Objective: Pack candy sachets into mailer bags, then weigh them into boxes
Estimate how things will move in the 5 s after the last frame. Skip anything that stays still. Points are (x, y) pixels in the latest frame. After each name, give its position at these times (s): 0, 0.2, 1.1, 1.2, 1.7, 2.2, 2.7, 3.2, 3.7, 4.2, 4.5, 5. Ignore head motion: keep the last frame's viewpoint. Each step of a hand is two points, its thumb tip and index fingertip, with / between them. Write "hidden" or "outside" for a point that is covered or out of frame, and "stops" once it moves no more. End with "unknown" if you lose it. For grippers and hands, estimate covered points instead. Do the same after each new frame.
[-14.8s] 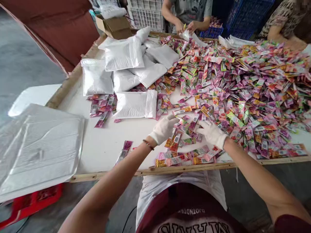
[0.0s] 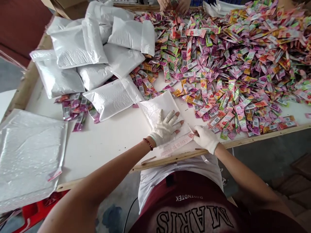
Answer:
white bubble mailer bag: (163, 119) (164, 119) (162, 110) (162, 109) (148, 99) (92, 50) stops
bunch of colourful candy sachets: hidden hidden hidden hidden hidden hidden hidden hidden hidden (190, 124) (196, 118) (193, 109)
left hand: (179, 132)/(184, 123) (176, 135)/(183, 126) (153, 133)/(152, 138) (153, 130)/(149, 135) (140, 109)/(135, 110) (167, 110)/(162, 98) (165, 130)/(165, 119) (176, 120)/(179, 117) (168, 120)/(172, 117) (160, 112)/(157, 108) (151, 105)/(151, 103) (147, 107)/(148, 104)
right hand: (192, 134)/(195, 134) (193, 137)/(192, 139) (181, 124)/(183, 127) (179, 120)/(182, 123) (184, 111)/(184, 104) (196, 110)/(202, 98) (203, 122)/(202, 114) (186, 133)/(183, 130) (202, 116)/(199, 112) (194, 126)/(190, 121) (198, 121)/(192, 117) (193, 114)/(187, 105)

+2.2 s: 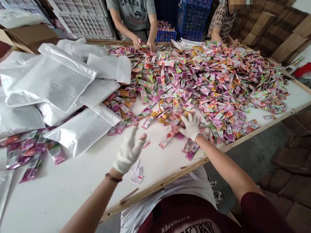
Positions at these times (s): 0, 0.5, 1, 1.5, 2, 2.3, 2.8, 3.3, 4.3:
bunch of colourful candy sachets: hidden hidden hidden hidden (174, 143) (178, 137) (174, 128) (156, 126) (181, 121)
left hand: (146, 135)/(141, 124) (147, 156)/(147, 144) (159, 142)/(161, 139) (150, 144)/(154, 140) (140, 137)/(137, 134) (130, 132)/(130, 129) (125, 135)/(127, 131) (105, 184)/(111, 181) (129, 146)/(127, 145)
right hand: (178, 128)/(181, 116) (186, 139)/(184, 131) (171, 153)/(167, 151) (184, 133)/(181, 129) (178, 145)/(173, 140) (181, 138)/(175, 135) (174, 133)/(168, 125) (159, 127)/(153, 122) (182, 125)/(180, 124)

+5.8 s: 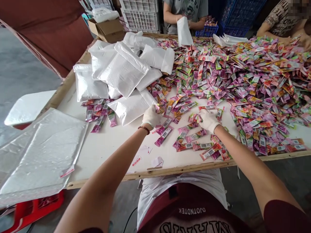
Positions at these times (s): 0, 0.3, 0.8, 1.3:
bunch of colourful candy sachets: (195, 119) (191, 124) (194, 114) (181, 114)
left hand: (161, 116)/(158, 111) (165, 125)/(164, 118) (161, 128)/(158, 123) (154, 115)/(151, 110)
right hand: (199, 121)/(198, 117) (195, 127)/(193, 122) (197, 118)/(194, 113) (182, 126)/(180, 119)

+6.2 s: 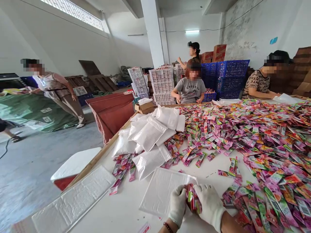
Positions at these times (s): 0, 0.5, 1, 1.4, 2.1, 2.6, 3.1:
bunch of colourful candy sachets: (192, 197) (197, 202) (203, 207) (201, 197) (196, 161) (193, 153) (193, 162)
white bubble mailer bag: (165, 193) (170, 179) (175, 170) (170, 171) (185, 171) (184, 169) (189, 165)
left hand: (187, 191)/(189, 191) (194, 193)/(197, 190) (200, 192)/(203, 190) (193, 186)/(196, 184) (186, 158)/(184, 162) (181, 151)/(178, 157) (183, 150)/(183, 155)

